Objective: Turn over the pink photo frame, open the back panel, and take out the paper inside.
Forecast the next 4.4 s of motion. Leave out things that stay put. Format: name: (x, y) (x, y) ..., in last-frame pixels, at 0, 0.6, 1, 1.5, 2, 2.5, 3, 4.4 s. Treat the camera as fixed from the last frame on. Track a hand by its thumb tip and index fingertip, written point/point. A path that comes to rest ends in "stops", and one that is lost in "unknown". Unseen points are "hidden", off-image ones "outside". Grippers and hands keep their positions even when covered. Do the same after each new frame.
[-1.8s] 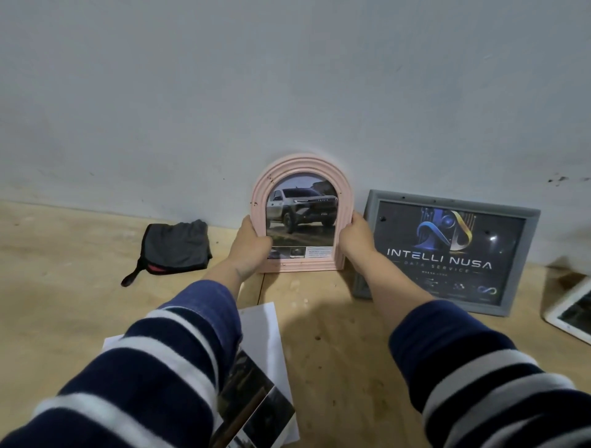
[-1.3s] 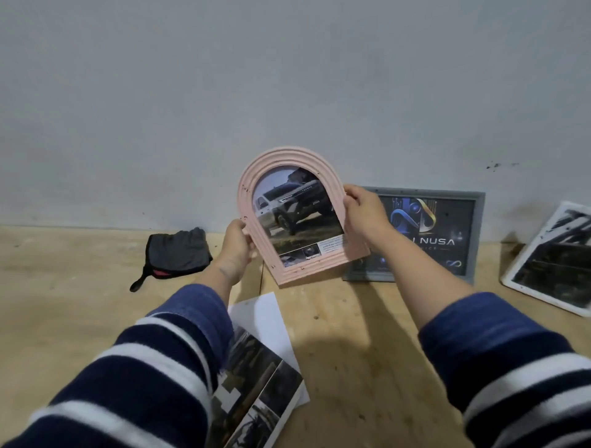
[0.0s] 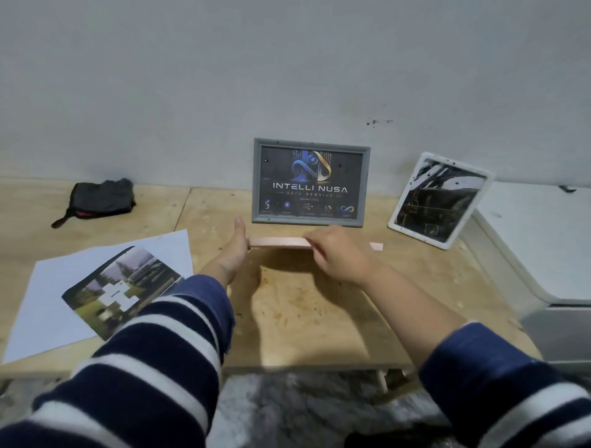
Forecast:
pink arched photo frame: (300, 243) (306, 282) stops
left hand: (241, 217)/(255, 239) (251, 251)/(250, 271) (260, 266)/(247, 269) (263, 267)/(249, 270) (270, 268)/(256, 272) (240, 278)/(246, 276) (241, 279)/(244, 281) (242, 283)/(243, 285)
right hand: (315, 246)/(305, 242) (302, 319)/(293, 310) (343, 286)/(336, 271) (356, 288)/(351, 285) (357, 287)/(352, 283) (293, 275)/(277, 267) (266, 264)/(244, 263) (269, 261)/(242, 261)

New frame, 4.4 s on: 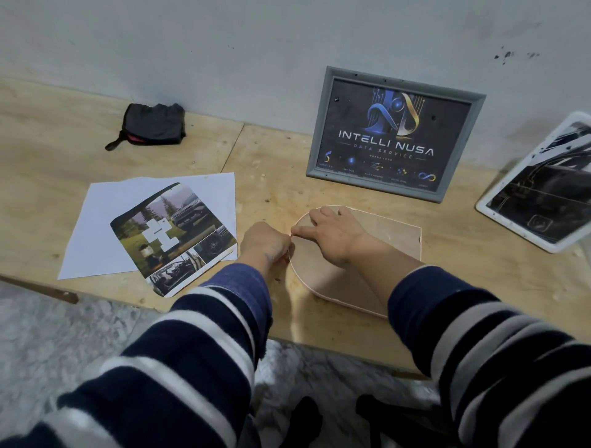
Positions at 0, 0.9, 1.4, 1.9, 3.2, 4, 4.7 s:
left hand: (285, 246)/(285, 247) (287, 245)/(292, 244) (305, 242)/(296, 242) (315, 235)/(297, 238) (326, 246)/(299, 239) (316, 228)/(289, 238) (294, 227)/(284, 229)
right hand: (319, 227)/(289, 221) (316, 229)/(293, 227) (378, 250)/(380, 225) (385, 263)/(406, 240) (385, 267)/(400, 241) (384, 268)/(392, 250) (391, 263)/(408, 240)

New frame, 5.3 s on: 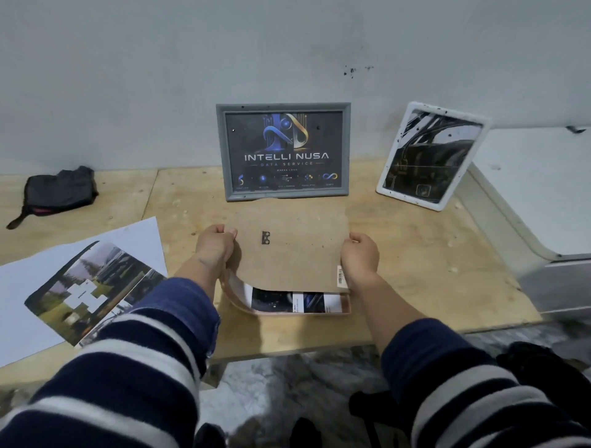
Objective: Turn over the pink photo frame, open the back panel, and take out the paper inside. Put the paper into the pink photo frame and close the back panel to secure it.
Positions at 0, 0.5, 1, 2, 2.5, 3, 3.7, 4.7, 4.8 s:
brown arched back panel: (289, 245) (395, 262) (402, 268) (426, 257) stops
car brochure cutout with truck and dashboard photos: (291, 302) (291, 302) (291, 302) (290, 270) (289, 260) (224, 237) (103, 196) (53, 196) (53, 196)
left hand: (232, 229)/(233, 230) (366, 256)/(352, 241) (379, 265)/(362, 249) (269, 269)/(244, 254) (264, 263)/(236, 249) (186, 240)/(181, 243) (94, 214)/(88, 209) (75, 261)/(58, 250) (81, 275)/(57, 259)
right hand: (352, 239)/(349, 232) (466, 279)/(471, 276) (454, 275)/(480, 276) (321, 260)/(338, 258) (336, 245)/(329, 252) (283, 219)/(279, 227) (188, 201)/(187, 196) (149, 241)/(157, 222) (142, 249)/(152, 229)

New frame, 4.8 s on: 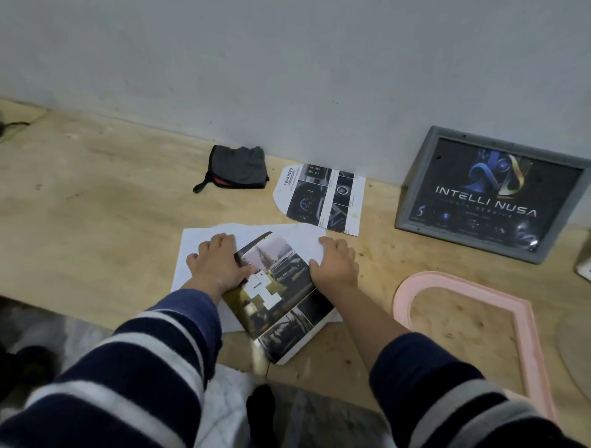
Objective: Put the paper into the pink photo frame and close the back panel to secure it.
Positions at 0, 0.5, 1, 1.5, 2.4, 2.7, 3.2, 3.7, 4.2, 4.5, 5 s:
white arch-cut paper with gray strip: (297, 236) (297, 236) (239, 250) (236, 255) (286, 174) (317, 162) (413, 209) (491, 325) (473, 345) (482, 343) (492, 335)
left hand: (255, 264)/(234, 238) (255, 285)/(232, 261) (241, 284)/(215, 229) (240, 283)/(214, 245) (240, 250)/(210, 214) (278, 144)/(262, 116) (368, 177)/(363, 182) (443, 303)/(407, 271) (445, 361)/(434, 328) (453, 358)/(439, 323) (553, 363)/(540, 326)
right hand: (314, 257)/(322, 236) (310, 268)/(313, 258) (256, 241)/(246, 231) (226, 243)/(241, 241) (304, 122)/(295, 120) (333, 106)/(318, 101) (466, 206)/(531, 185) (566, 352)/(565, 337) (527, 360)/(537, 335) (524, 365)/(526, 339) outside

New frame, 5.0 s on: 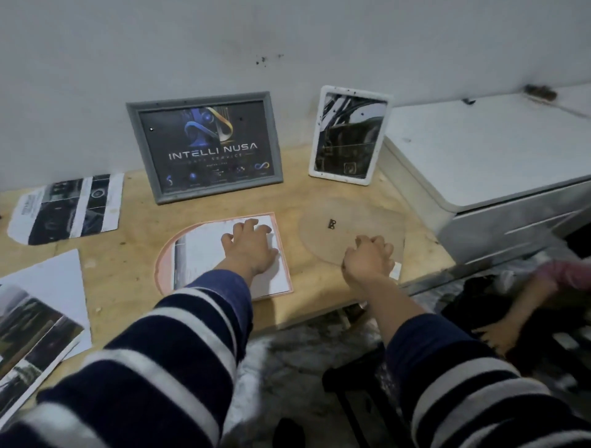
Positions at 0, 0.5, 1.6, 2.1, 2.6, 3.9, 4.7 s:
brown arched back panel: (353, 235) (356, 234) (360, 217) (277, 223) (225, 246) (228, 262) (231, 264)
left hand: (277, 247)/(269, 225) (330, 255)/(320, 247) (321, 226)/(305, 210) (231, 228)/(204, 214) (192, 263)/(155, 249) (202, 286)/(159, 268) (205, 284)/(160, 261)
right hand: (354, 246)/(360, 236) (398, 258)/(402, 255) (412, 237)/(405, 220) (336, 228)/(324, 216) (285, 243)/(276, 233) (279, 277)/(287, 238) (290, 252)/(287, 243)

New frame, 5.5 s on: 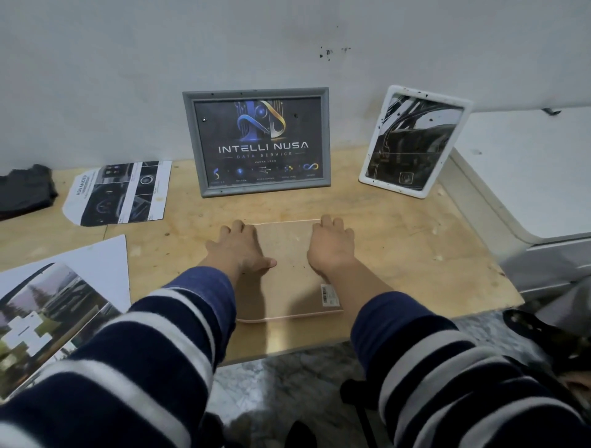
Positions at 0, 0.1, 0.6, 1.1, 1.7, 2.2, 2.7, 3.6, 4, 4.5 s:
pink arched photo frame: (280, 271) (280, 271) (280, 271) (280, 271) (280, 271) (280, 271) (280, 271) (272, 274) stops
left hand: (277, 260)/(253, 228) (284, 258)/(269, 223) (288, 259)/(274, 224) (230, 285)/(226, 238) (218, 293)/(210, 249) (217, 293)/(207, 258) (217, 293)/(204, 269) (209, 289)/(203, 277) (216, 298)/(204, 278) (198, 276)/(200, 285)
right hand: (321, 243)/(316, 227) (313, 247)/(304, 221) (305, 248)/(297, 220) (266, 272)/(255, 233) (236, 299)/(235, 243) (236, 284)/(219, 251) (231, 285)/(219, 244) (242, 269)/(255, 268) (249, 268)/(248, 273) (249, 269)/(245, 267)

